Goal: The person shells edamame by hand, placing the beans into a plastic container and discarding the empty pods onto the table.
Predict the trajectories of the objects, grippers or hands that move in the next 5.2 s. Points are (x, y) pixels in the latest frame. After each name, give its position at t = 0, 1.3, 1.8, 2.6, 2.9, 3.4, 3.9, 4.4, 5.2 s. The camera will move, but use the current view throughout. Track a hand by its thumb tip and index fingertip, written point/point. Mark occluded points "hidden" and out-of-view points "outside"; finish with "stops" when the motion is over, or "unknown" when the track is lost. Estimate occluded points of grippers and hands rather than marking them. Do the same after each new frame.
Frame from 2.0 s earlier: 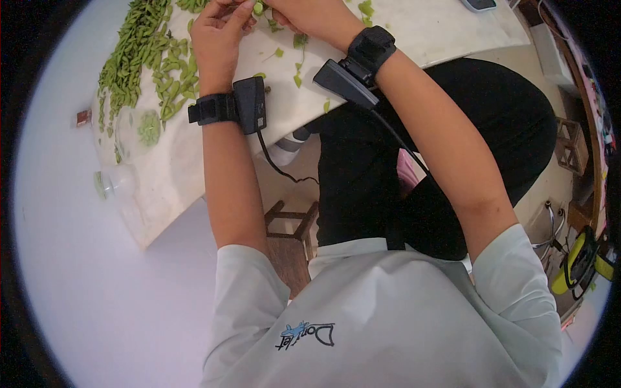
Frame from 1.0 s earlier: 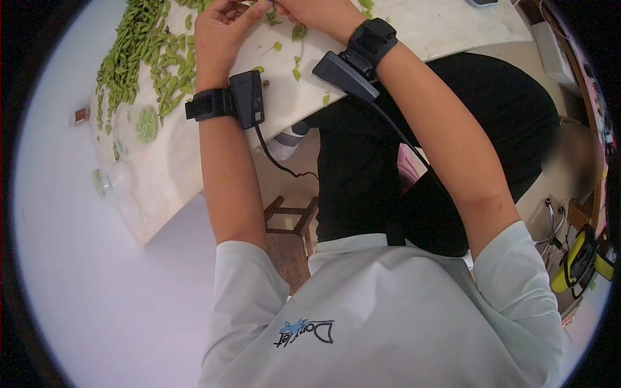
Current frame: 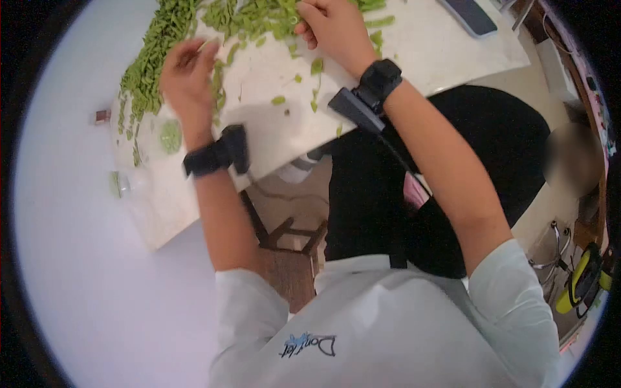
green edamame pod: (294, 16) (301, 3) (284, 21) (270, 37) (273, 29) (277, 26) (278, 23) (277, 29) (283, 29)
left hand: (208, 41)/(201, 38) (213, 18)/(212, 12) (275, 21)/(278, 14) (255, 28)/(266, 36) (255, 25)/(274, 24) (267, 28)/(277, 21) (274, 30)/(278, 19) (278, 35)/(274, 27) (277, 32)/(272, 26)
right hand: outside/(296, 9) (302, 3)/(303, 4) (284, 16)/(288, 39) (273, 32)/(283, 49) (277, 23)/(283, 46) (282, 19)/(287, 44) (284, 16)/(293, 42) (282, 22)/(291, 48) (286, 20)/(297, 45)

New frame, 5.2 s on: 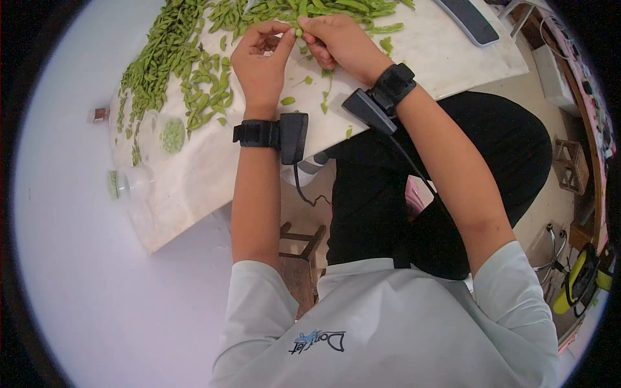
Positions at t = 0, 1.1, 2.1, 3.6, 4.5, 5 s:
green edamame pod: hidden hidden hidden (274, 49) (277, 24) (284, 33)
left hand: (292, 33)/(287, 27) (301, 40)/(297, 31) (186, 50)/(183, 46) (271, 59)/(266, 45) (266, 23)/(274, 8) (263, 33)/(270, 29)
right hand: (303, 22)/(312, 47) (304, 17)/(307, 41) (301, 17)/(307, 43) outside/(288, 36) (286, 38)/(287, 49) (286, 38)/(297, 54)

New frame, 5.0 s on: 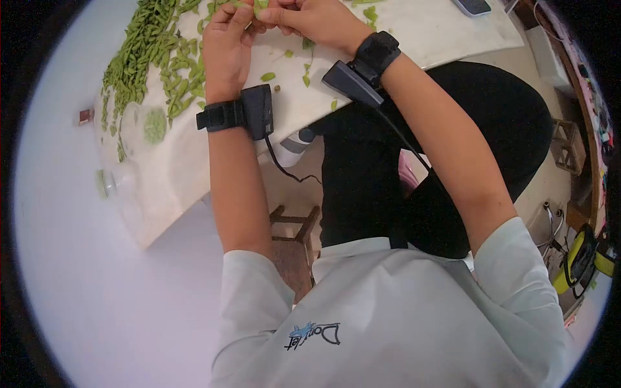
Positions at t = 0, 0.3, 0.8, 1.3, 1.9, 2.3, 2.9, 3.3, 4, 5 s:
left hand: (238, 10)/(246, 6) (246, 8)/(246, 8) (259, 5)/(253, 4) (249, 7)/outside (242, 7)/(253, 1) (242, 7)/(253, 3) (246, 8)/(254, 12) (251, 7)/(262, 9) (256, 13)/(264, 6) (250, 7)/outside
right hand: (260, 11)/(274, 26) (264, 9)/(284, 24) outside/(289, 9) outside/(277, 2) outside/(273, 21) (264, 2)/(274, 23) (267, 2)/(276, 24) (270, 3)/(281, 26) (273, 3)/(287, 28) outside/(281, 29)

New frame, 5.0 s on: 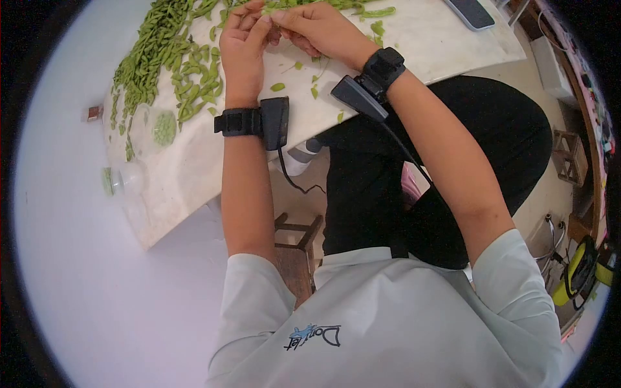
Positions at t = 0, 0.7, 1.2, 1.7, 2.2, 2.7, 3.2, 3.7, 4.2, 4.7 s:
green edamame pod: (272, 14) (287, 17) (277, 19) (291, 21) (290, 21) (286, 21) (288, 19) (286, 21) (283, 19) (284, 14)
left hand: (263, 19)/(262, 7) (273, 21)/(268, 14) (256, 19)/(255, 15) (291, 25)/(283, 16) (292, 28)/(282, 18) (289, 28)/(279, 21) (289, 25)/(282, 19) (287, 28)/(278, 20) (283, 27)/(273, 28) (147, 71)/(143, 61)
right hand: (278, 12)/(292, 41) (291, 5)/(302, 36) (283, 13)/(292, 40) (296, 10)/(304, 35) (294, 6)/(303, 35) (290, 10)/(303, 35) (293, 8)/(302, 34) (292, 8)/(303, 36) (290, 8)/(301, 35) (289, 9)/(293, 37)

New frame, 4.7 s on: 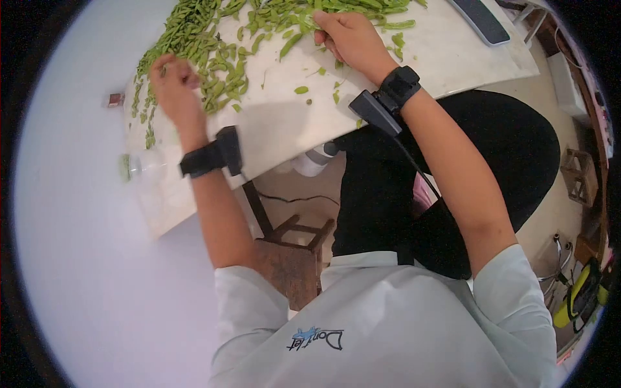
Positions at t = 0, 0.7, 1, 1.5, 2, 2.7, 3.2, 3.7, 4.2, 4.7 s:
long green edamame pod: (290, 45) (290, 45) (290, 45) (296, 22) (295, 13) (301, 23) (294, 26) (299, 21) stops
left hand: (177, 63)/(172, 54) (157, 101)/(156, 97) (219, 52)/(220, 47) (289, 32)/(288, 24) (289, 18)/(297, 7) (289, 27)/(299, 17) (290, 32)/(297, 22) (292, 28)/(297, 17) (296, 26)/(301, 13) (295, 26)/(300, 12)
right hand: (316, 17)/(318, 43) (319, 19)/(324, 47) (324, 11)/(321, 36) (315, 20)/(318, 30) (313, 21)/(320, 45) stops

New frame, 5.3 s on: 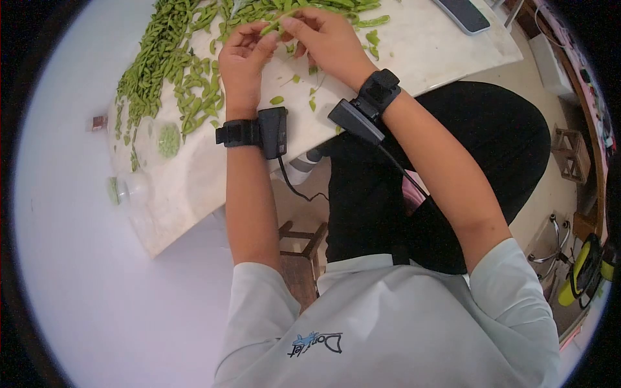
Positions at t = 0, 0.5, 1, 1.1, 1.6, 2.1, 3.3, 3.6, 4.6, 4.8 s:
long green edamame pod: (275, 25) (276, 46) (267, 29) (268, 25) (272, 26) (269, 29) (271, 27) (271, 29) (275, 29) (278, 29)
left hand: (267, 33)/(266, 26) (266, 30)/(272, 20) (251, 32)/(257, 22) (253, 32)/(258, 22) (259, 33)/(264, 26) (260, 35)/(266, 24) (260, 32)/(265, 22) (260, 35)/(265, 24) (256, 29)/(265, 27) (247, 30)/(264, 37)
right hand: (283, 25)/(284, 32) (274, 37)/(279, 52) (277, 36)/(279, 53) (280, 32)/(281, 49) (282, 33)/(286, 53) (280, 36)/(288, 55) (283, 31)/(287, 54) (282, 35)/(291, 58) (287, 25)/(290, 50) (286, 25)/(289, 50)

